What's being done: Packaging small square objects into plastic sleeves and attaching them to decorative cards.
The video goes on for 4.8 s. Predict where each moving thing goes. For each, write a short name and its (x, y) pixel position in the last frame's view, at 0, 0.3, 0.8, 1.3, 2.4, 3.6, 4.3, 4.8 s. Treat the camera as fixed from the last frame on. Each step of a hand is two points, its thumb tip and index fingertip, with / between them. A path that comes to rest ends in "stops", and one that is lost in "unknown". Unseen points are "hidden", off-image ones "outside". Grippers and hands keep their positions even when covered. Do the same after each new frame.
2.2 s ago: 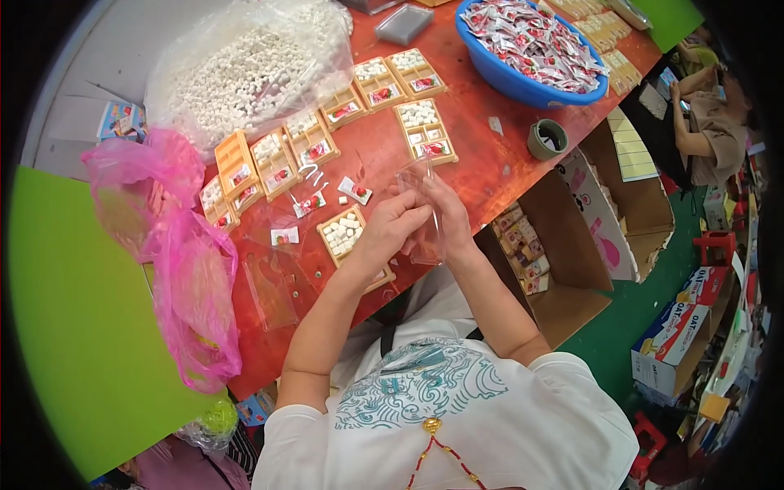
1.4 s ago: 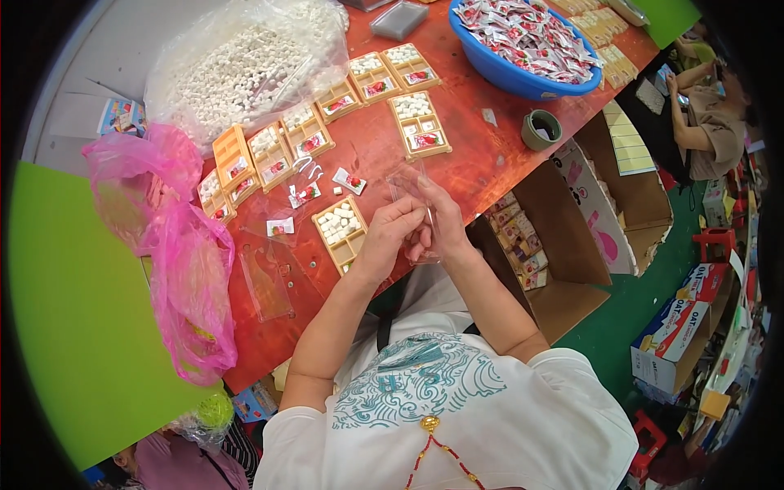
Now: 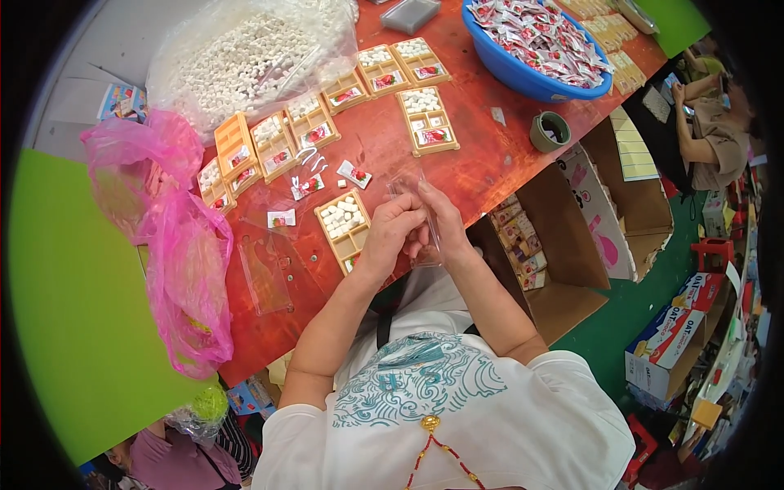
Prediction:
clear plastic lid: (416, 220) (421, 218) (444, 192) (435, 188) (428, 213) (423, 220) (415, 224) (422, 210)
clear plastic lid: hidden (414, 212) (342, 92) (377, 116) stops
left hand: (420, 207)/(428, 217) (407, 206)/(414, 215) (347, 112)/(354, 115) (437, 190)/(439, 199) (424, 204)/(434, 212) (419, 216)/(430, 225) (412, 218)/(425, 223) (416, 227)/(404, 189)
right hand: (424, 186)/(399, 181) (429, 194)/(409, 174) (462, 171)/(440, 156) (460, 156)/(424, 148) (439, 176)/(410, 170) (431, 189)/(402, 182) (431, 200)/(399, 189) (451, 196)/(420, 177)

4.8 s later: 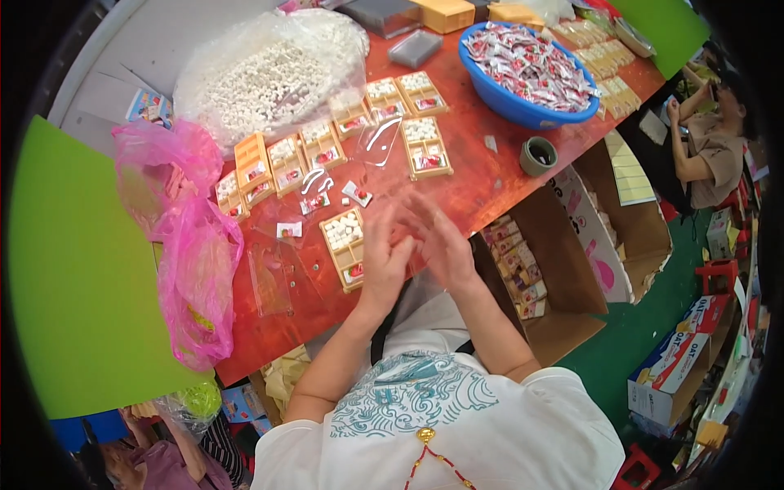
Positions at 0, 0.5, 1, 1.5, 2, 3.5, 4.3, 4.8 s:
orange compartment tray with white candies: (426, 147) (422, 141) (446, 174) (442, 184) (445, 187) stops
clear plastic lid: (413, 224) (479, 196) (482, 166) (444, 184) (445, 187) stops
clear plastic lid: (379, 141) (379, 141) (379, 141) (379, 141) (379, 141) (399, 130) (393, 83) (404, 79)
left hand: (407, 240)/(398, 205) (435, 171)/(433, 149) (451, 214)/(451, 188) (423, 214)/(423, 190) (433, 212)/(431, 186) (451, 199)/(441, 165) (395, 87)/(408, 83) (405, 97)/(412, 95)
right hand: (439, 212)/(414, 196) (494, 174)/(474, 162) (480, 149)/(477, 136) (431, 173)/(454, 145) (448, 189)/(456, 159) (421, 121)/(425, 123) (403, 118)/(418, 82) (420, 99)/(428, 70)

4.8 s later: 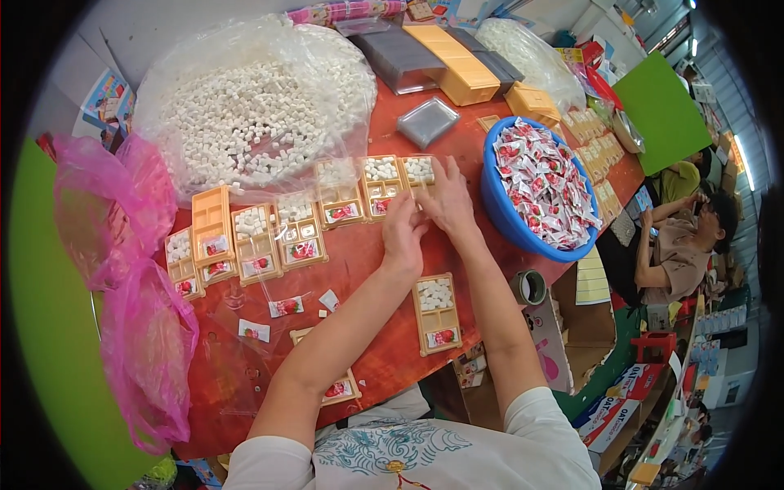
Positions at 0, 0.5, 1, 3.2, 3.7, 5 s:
orange compartment tray with white candies: (420, 178) (415, 178) (439, 190) (443, 201) stops
clear plastic lid: (420, 180) (415, 178) (438, 190) (443, 201) stops
clear plastic lid: hidden hidden hidden (379, 185) (372, 182) (302, 184)
left hand: (411, 196)/(415, 188) (388, 215)/(388, 202) (318, 183)/(313, 166) (364, 207)/(367, 190) (357, 203)/(361, 191) (293, 189)/(295, 197)
right hand: (422, 192)/(438, 157) (406, 191)/(421, 166) (431, 203)/(447, 177) (407, 178)/(408, 165) (379, 187)/(389, 161) (339, 214)/(350, 169)

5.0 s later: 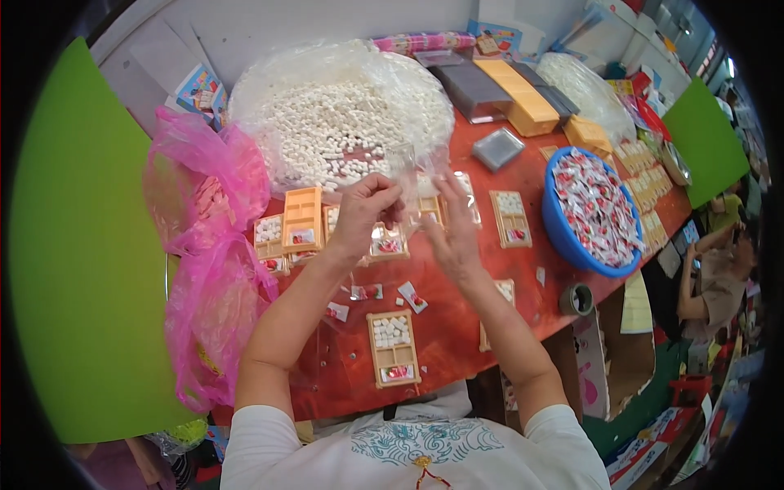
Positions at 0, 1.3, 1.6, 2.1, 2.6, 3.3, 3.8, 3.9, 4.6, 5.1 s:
clear plastic lid: (404, 184) (443, 285) (442, 286) (440, 293) (446, 303) (499, 227) (525, 207) (509, 207) (423, 165) (453, 191)
clear plastic lid: hidden hidden hidden hidden hidden (374, 229) (415, 191) (423, 187) (415, 192) (409, 195)
left hand: (397, 187)/(397, 193) (445, 287)/(452, 293) (442, 288)/(448, 296) (441, 293)/(448, 297) (438, 301)/(445, 305) (354, 193)/(357, 195) (407, 212)/(417, 198) (426, 221)/(439, 204) (326, 159)/(327, 152) (376, 186)/(384, 167)
right hand: (431, 212)/(443, 177) (451, 298)/(447, 262) (448, 300)/(443, 264) (447, 304)/(440, 270) (453, 296)/(434, 283) (519, 216)/(516, 207) (532, 214)/(533, 203) (529, 211)/(530, 198) (435, 176)/(434, 160) (426, 198)/(431, 187)

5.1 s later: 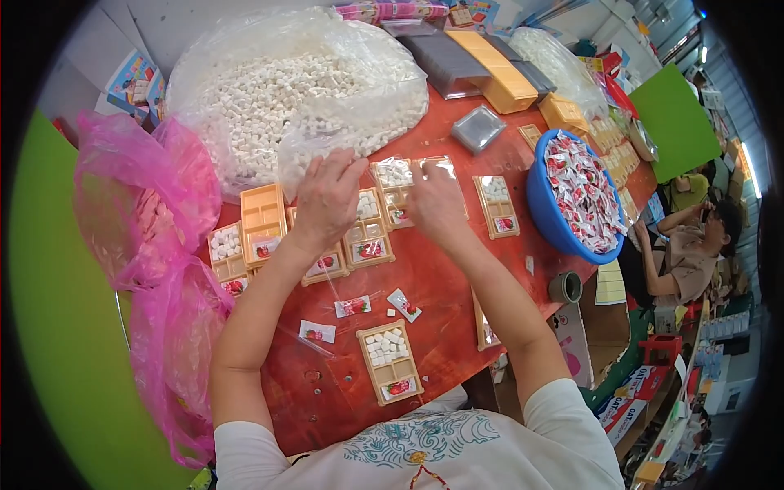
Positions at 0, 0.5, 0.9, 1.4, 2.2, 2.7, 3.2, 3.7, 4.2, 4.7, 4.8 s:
orange compartment tray with white candies: (439, 178) (436, 182) (454, 177) (461, 183) stops
orange compartment tray with white candies: (396, 192) (396, 192) (396, 192) (401, 189) (400, 179) (401, 182) (400, 176) (415, 192) stops
clear plastic lid: (437, 180) (436, 182) (455, 177) (461, 183) stops
clear plastic lid: (386, 186) (398, 188) (400, 190) (400, 189) (400, 179) (401, 181) (400, 175) (415, 192) stops
clear plastic lid: (340, 261) (340, 261) (340, 261) (340, 261) (340, 261) (340, 261) (340, 261) (350, 251) (369, 291) (436, 425) (436, 431)
left hand: (351, 182)/(361, 159) (392, 222)/(401, 198) (396, 230)/(407, 206) (382, 197)/(388, 175) (380, 185)/(385, 166) (352, 303)/(357, 271) (339, 354)/(336, 329) (351, 360)/(344, 337) (361, 371)/(336, 340) (399, 432)/(410, 430) (401, 429)/(414, 427)
right hand: (406, 189)/(411, 176) (429, 196)/(423, 186) (447, 193)/(440, 183) (413, 192)/(410, 175) (387, 196)/(398, 163) (385, 195)/(399, 160) (389, 187)/(401, 153) (377, 254)/(391, 251) (391, 286)/(395, 285) (444, 393)/(417, 385) (437, 406)/(412, 395)

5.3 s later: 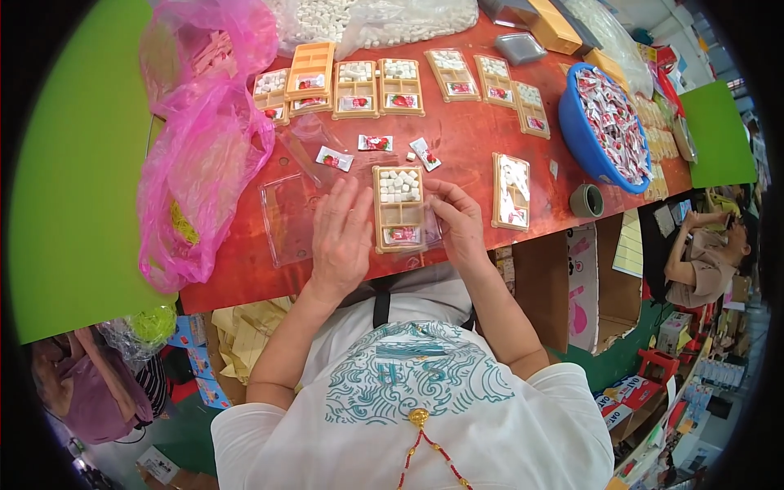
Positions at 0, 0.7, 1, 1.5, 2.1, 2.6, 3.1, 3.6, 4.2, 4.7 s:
orange compartment tray with white candies: (399, 208) (405, 207) (398, 203) (396, 204) (406, 206) (416, 203) (409, 201) (416, 206) (421, 199) (421, 199)
clear plastic lid: (414, 220) (405, 207) (398, 204) (397, 204) (406, 206) (415, 203) (409, 201) (416, 206) (421, 199) (421, 199)
large clear bag of white candies: (364, 21) (364, 21) (364, 21) (364, 21) (364, 21) (364, 21) (364, 21) (364, 21) (364, 21) outside
left hand: (367, 227)/(372, 192) (405, 253)/(405, 225) (405, 248)/(405, 225) (394, 245)/(398, 224) (397, 238)/(399, 199) (416, 248)/(412, 213) (410, 233)/(408, 209) (389, 167)/(394, 145) (379, 224)/(375, 186) unknown
right hand: (432, 199)/(426, 184) (431, 213)/(427, 195) (414, 200)/(411, 174) (406, 205)/(399, 175) (414, 201)/(404, 170) (413, 198)/(415, 163) (407, 200)/(411, 162) (420, 200)/(423, 165) (445, 97)/(443, 68) outside

